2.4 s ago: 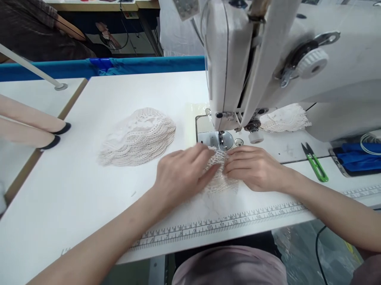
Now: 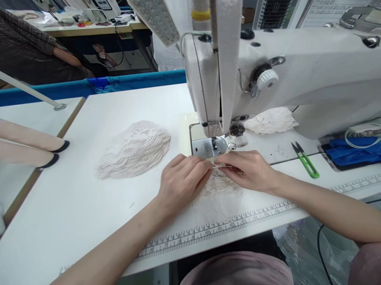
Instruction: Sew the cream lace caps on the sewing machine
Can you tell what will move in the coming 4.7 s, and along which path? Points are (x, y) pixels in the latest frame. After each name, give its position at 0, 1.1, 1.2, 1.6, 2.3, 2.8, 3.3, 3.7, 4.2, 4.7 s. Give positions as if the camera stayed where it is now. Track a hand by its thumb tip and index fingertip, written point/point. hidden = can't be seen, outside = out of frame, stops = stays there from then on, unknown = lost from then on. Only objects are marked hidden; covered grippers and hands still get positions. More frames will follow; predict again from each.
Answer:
cream lace cap piece: (219, 185) (234, 189) (233, 188) (235, 182) (233, 189) (234, 189) (235, 182) stops
left hand: (209, 166)/(212, 170) (214, 168)/(215, 168) (213, 168)/(217, 164) (218, 174)/(223, 164) stops
right hand: (224, 165)/(216, 164) (223, 159)/(222, 163) (222, 157)/(220, 160) (224, 153)/(222, 150) (220, 162)/(214, 155) (221, 161)/(216, 152) (226, 150)/(222, 147) (226, 148)/(220, 147) (225, 149)/(216, 151) (231, 148)/(217, 148)

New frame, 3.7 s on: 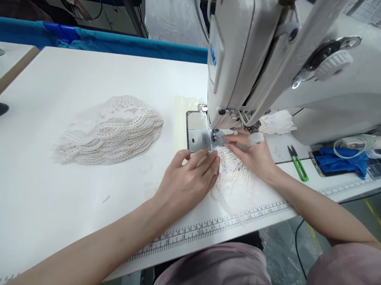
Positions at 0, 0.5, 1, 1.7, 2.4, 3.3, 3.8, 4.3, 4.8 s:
cream lace cap piece: (233, 179) (233, 178) (234, 178) (233, 176) (230, 178) (228, 164) (227, 159) (223, 153) (225, 142)
left hand: (215, 169)/(221, 160) (216, 169)/(221, 160) (217, 170)/(220, 160) (216, 169)/(221, 159) (215, 165)/(221, 155) (214, 164)/(220, 151) (217, 164)/(219, 150) (216, 164)/(220, 151) (216, 144)/(216, 149)
right hand: (227, 143)/(221, 142) (226, 144)/(216, 145) (231, 144)/(217, 142) (235, 143)/(221, 140) (223, 154)/(221, 145) (225, 148)/(222, 140) (227, 147)/(221, 140) (224, 161)/(221, 149) (232, 150)/(221, 144)

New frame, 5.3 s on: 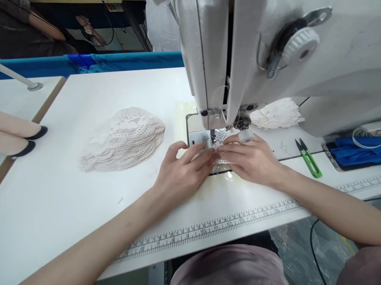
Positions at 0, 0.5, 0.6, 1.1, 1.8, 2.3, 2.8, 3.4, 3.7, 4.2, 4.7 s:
cream lace cap piece: (221, 144) (220, 144) (220, 143) (217, 141) (217, 142) (216, 143) (218, 141) (225, 155) (207, 158) (201, 139) (201, 143)
left hand: (212, 161)/(220, 155) (214, 164)/(217, 155) (215, 164)/(217, 154) (215, 160)/(217, 152) (213, 159)/(217, 152) (211, 155)/(216, 147) (212, 154)/(217, 148) (208, 160)/(212, 152) (193, 146)/(196, 135) (215, 165)/(216, 150) (217, 166)/(217, 150)
right hand: (229, 156)/(221, 158) (228, 156)/(219, 157) (228, 155)/(220, 156) (225, 153)/(219, 150) (222, 156)/(218, 148) (221, 155)/(218, 145) (223, 150)/(219, 144) (242, 142)/(226, 144) (235, 152)/(220, 150) (230, 155)/(219, 157) (232, 153)/(221, 153)

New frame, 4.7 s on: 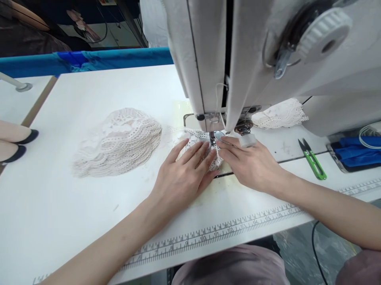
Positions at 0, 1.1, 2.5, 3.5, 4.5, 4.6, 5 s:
cream lace cap piece: (199, 146) (203, 146) (196, 143) (195, 141) (192, 133) (192, 130) (186, 130)
left hand: (217, 169)/(217, 152) (215, 161)/(213, 146) (210, 167)/(216, 155) (211, 164)/(216, 153) (209, 158)/(213, 146) (209, 157)/(214, 145) (198, 149)/(202, 142)
right hand: (233, 155)/(221, 155) (220, 145)/(218, 147) (222, 164)/(217, 159) (224, 155)/(217, 151) (232, 148)/(220, 147) stops

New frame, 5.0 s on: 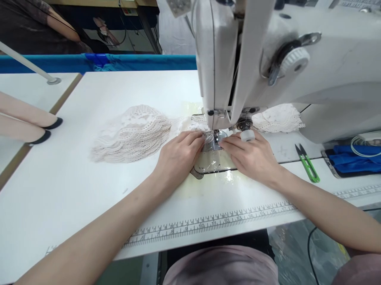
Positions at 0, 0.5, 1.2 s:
cream lace cap piece: (193, 127) (191, 176) (188, 180)
left hand: (202, 144)/(206, 140) (182, 150)/(182, 161) (182, 152)/(181, 163)
right hand: (234, 147)/(221, 145) (207, 189)/(199, 171) (200, 176)/(199, 176)

